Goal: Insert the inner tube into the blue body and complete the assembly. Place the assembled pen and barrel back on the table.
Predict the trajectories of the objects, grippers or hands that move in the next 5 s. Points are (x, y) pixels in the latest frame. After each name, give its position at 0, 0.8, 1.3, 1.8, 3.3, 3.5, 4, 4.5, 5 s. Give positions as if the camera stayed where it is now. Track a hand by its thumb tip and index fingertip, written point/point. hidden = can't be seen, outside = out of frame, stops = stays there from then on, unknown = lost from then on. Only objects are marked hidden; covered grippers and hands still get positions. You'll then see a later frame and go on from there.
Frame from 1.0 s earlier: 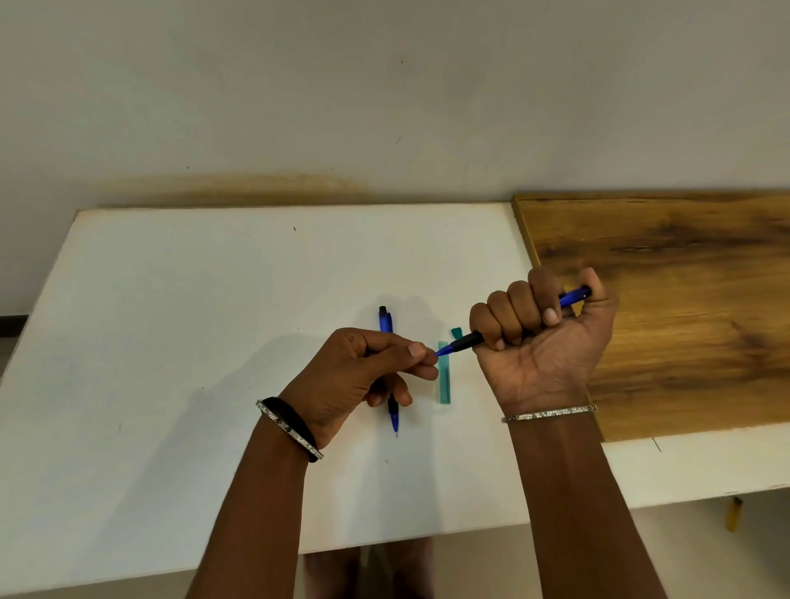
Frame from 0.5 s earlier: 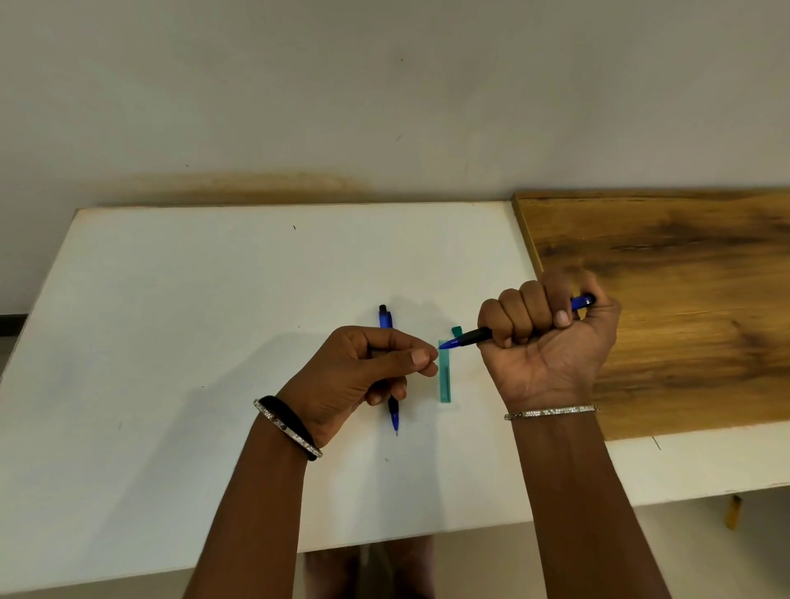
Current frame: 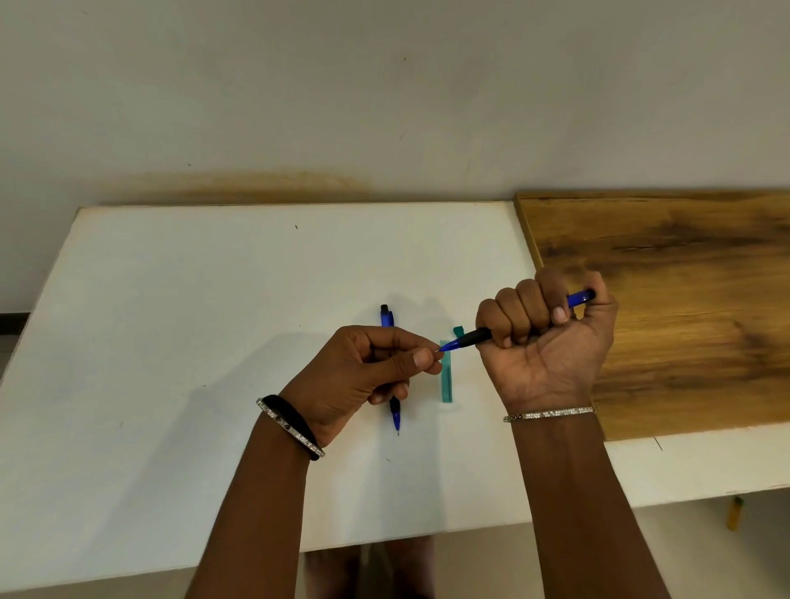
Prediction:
blue mechanical pencil with black grip: (518, 322) (506, 324) (508, 327) (508, 318) (366, 358) (365, 362) (355, 367) (367, 371) (378, 324)
left hand: (427, 351)/(440, 349) (426, 357)/(437, 353) (426, 353)/(437, 349) (405, 326)/(427, 335) (392, 339)/(379, 344) (385, 336)/(379, 346) (373, 335)/(355, 338) (380, 338)/(360, 338) (368, 320)/(353, 332)
right hand: (577, 271)/(553, 318) (560, 274)/(539, 317) (560, 279)/(544, 320) (580, 277)/(537, 298) (376, 303)/(405, 297) (375, 300)/(394, 301) (404, 312)/(400, 307) (387, 338)/(395, 333) (472, 309)/(475, 309)

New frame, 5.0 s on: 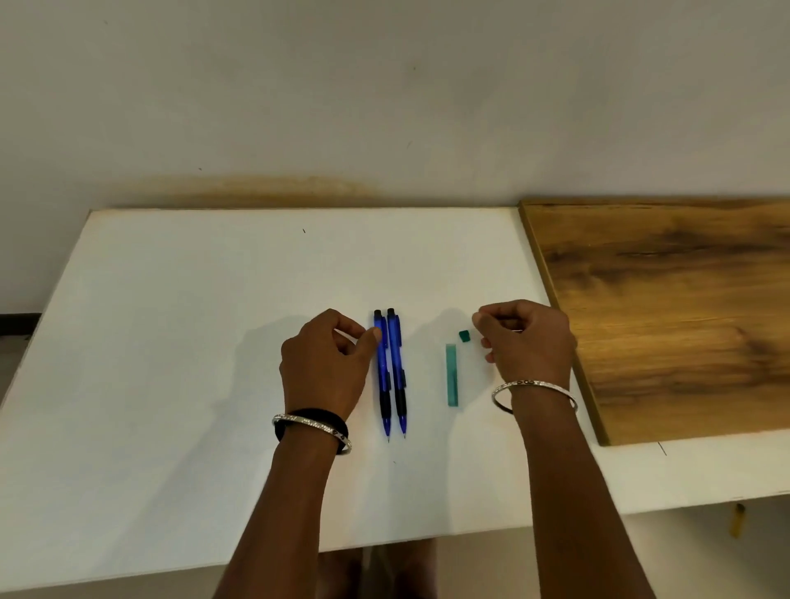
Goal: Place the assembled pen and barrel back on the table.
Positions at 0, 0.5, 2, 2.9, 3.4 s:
translucent teal lead tube: (452, 375) (455, 374) (453, 345) (431, 351) (430, 368)
small teal cap: (464, 336) (474, 335) (468, 331) (441, 316) hidden
left hand: (375, 323)/(360, 336) (471, 361)/(436, 347) (451, 348)/(445, 345) (419, 315)/(409, 337) (363, 312)/(362, 327)
right hand: (478, 313)/(482, 313) (468, 334)/(471, 322) (463, 327)/(461, 323) (439, 325)/(438, 312) (425, 334)/(432, 329)

